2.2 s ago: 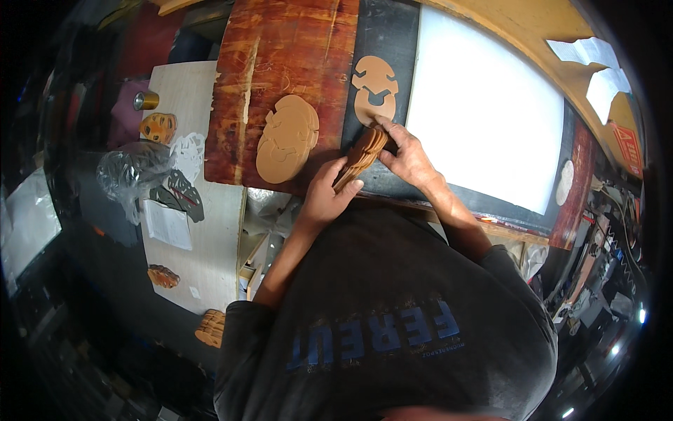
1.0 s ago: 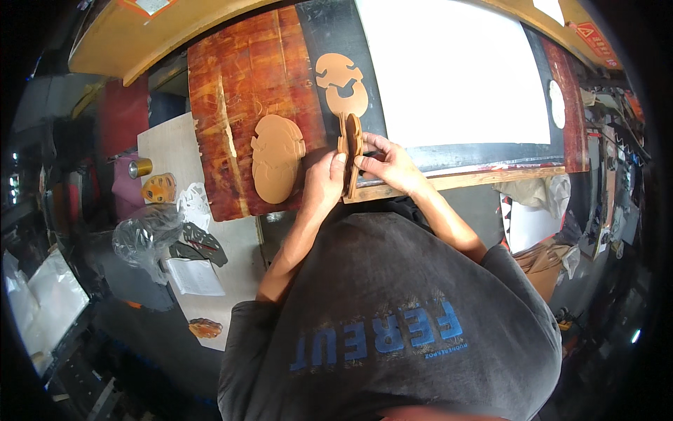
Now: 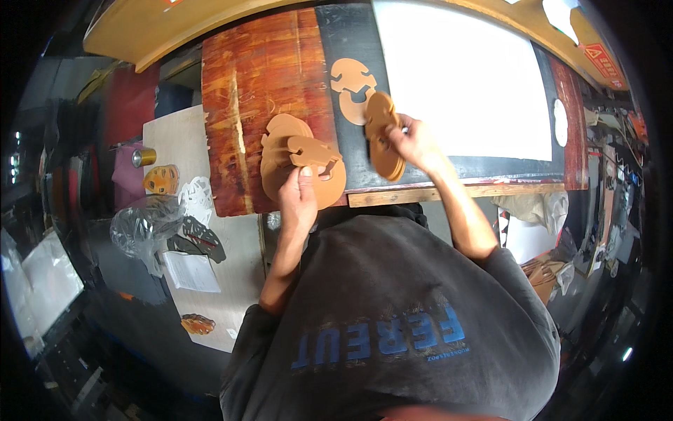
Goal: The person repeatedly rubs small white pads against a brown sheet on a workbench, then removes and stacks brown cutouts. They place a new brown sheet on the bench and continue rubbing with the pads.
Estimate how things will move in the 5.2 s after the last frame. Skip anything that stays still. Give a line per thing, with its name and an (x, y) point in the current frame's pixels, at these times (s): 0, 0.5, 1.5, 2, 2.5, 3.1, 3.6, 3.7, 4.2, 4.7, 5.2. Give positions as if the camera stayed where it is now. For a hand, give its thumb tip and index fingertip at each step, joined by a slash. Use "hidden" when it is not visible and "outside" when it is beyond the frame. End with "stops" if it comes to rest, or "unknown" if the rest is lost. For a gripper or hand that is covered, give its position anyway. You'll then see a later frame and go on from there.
small stack of brown cutouts: (384, 137) (352, 101) stops
thick stack of brown cutouts: (282, 151) (289, 160) (304, 154) (299, 156) (296, 160) (304, 157) (293, 274) (284, 307) (259, 364) (261, 369) (258, 370)
few brown cutouts: (317, 168) (288, 150) hidden hidden hidden hidden hidden hidden hidden hidden hidden
left hand: (307, 166)/(318, 167) (267, 161)/(273, 157) (304, 179)/(275, 153) (298, 179)/(274, 153) (292, 185)/(256, 168) (311, 181)/(279, 170) (278, 295)/(281, 281) (280, 326)/(278, 317) (268, 381)/(271, 375) (257, 387)/(254, 374) (267, 382)/(265, 382)
right hand: (386, 127)/(389, 119) (324, 155)/(326, 149) (316, 114)/(309, 116) (300, 132)/(298, 122) (309, 117)/(305, 130) (311, 139)/(301, 125) (266, 263)/(262, 245) (255, 303)/(251, 288) (238, 369)/(235, 360) (261, 376)/(249, 363) (311, 307)/(312, 299)

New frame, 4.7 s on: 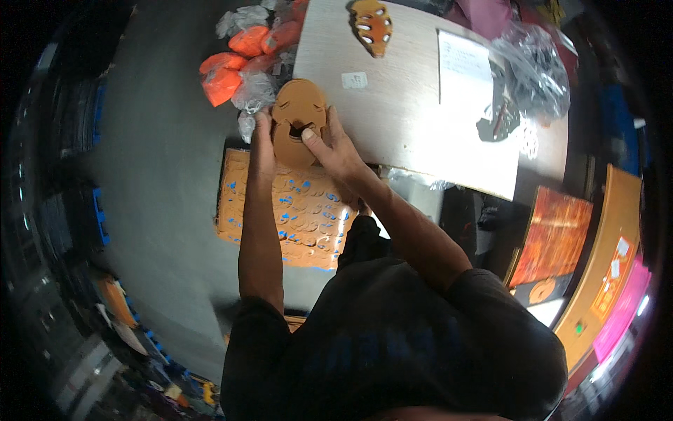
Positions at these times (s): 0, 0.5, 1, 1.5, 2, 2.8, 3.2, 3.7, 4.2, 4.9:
large brown sheet: hidden hidden (357, 418) (357, 418) (357, 418) (295, 408) outside outside outside (484, 398)
left hand: (259, 111)/(279, 101) (297, 145)/(281, 133) (478, 283)/(477, 280) (469, 356)/(466, 353) (428, 372)/(426, 369) (372, 394)/(373, 389) (354, 402)/(354, 398) (346, 417)/(348, 415) (414, 391)/(418, 388) (521, 325)/(517, 316)
right hand: (308, 132)/(320, 105) (404, 222)/(402, 217) (456, 306)/(455, 296) (421, 359)/(419, 354) (330, 362)/(332, 358) (280, 355)/(285, 353) (284, 415)/(283, 412) outside outside (470, 407)/(469, 407)

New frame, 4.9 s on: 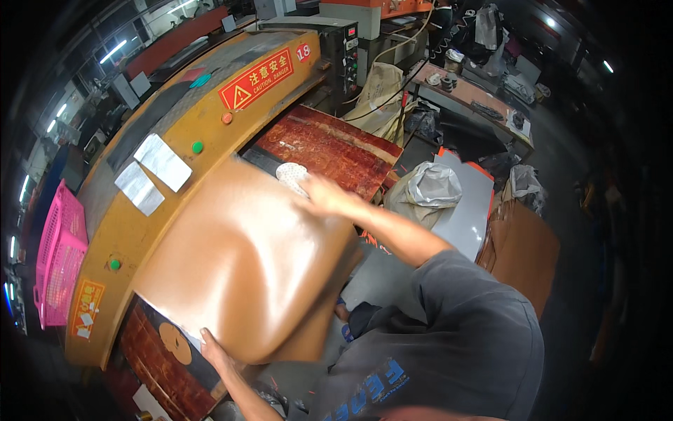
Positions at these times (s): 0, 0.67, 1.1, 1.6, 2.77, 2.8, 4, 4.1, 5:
large brown sheet: (252, 263) (245, 243) (226, 239) (223, 260) (253, 247) (252, 246) (253, 240) (250, 246) (234, 259)
left hand: (200, 330)/(208, 326) (196, 324)/(206, 328) (215, 343)/(218, 344) (193, 315)/(195, 319) (179, 334)/(170, 342) (179, 334)/(169, 341) (174, 331)/(168, 332) (166, 340)/(161, 338) (166, 371)/(160, 375)
right hand: (293, 200)/(297, 183) (308, 224)/(316, 220) (322, 225)/(320, 225) (295, 207)/(295, 206) (295, 198)/(299, 196) (295, 198)/(298, 196) (296, 196)/(299, 193) (295, 200)/(300, 198) (279, 212)/(289, 205)

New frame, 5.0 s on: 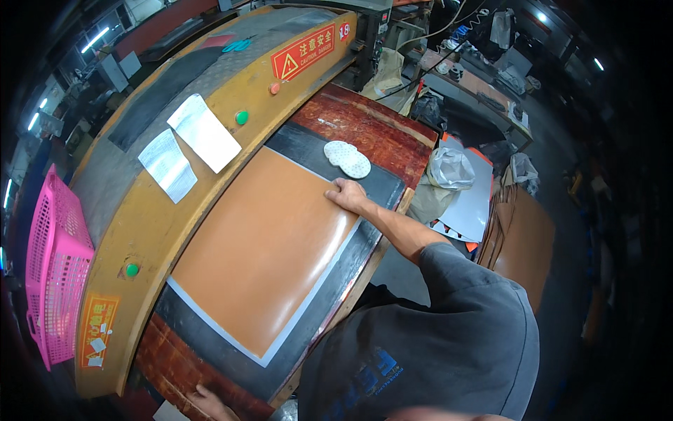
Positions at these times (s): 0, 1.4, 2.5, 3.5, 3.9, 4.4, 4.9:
large brown sheet: (265, 247) (270, 254) (272, 260) (273, 251) stops
small white pad: (347, 159) (347, 159) (347, 159) (347, 159) (348, 161) (348, 164) (260, 304)
left hand: (200, 386)/(191, 390) (241, 342)/(245, 348) (246, 347)/(242, 356) (254, 346)/(239, 357) (249, 346)/(236, 357) (251, 346)/(239, 355) (258, 343)/(247, 340)
right hand: (328, 193)/(333, 186) (332, 190)/(337, 189) (340, 190)/(343, 189) (333, 183)/(337, 172) (336, 158)/(339, 141) (341, 173)/(335, 146) (254, 315)/(235, 278)

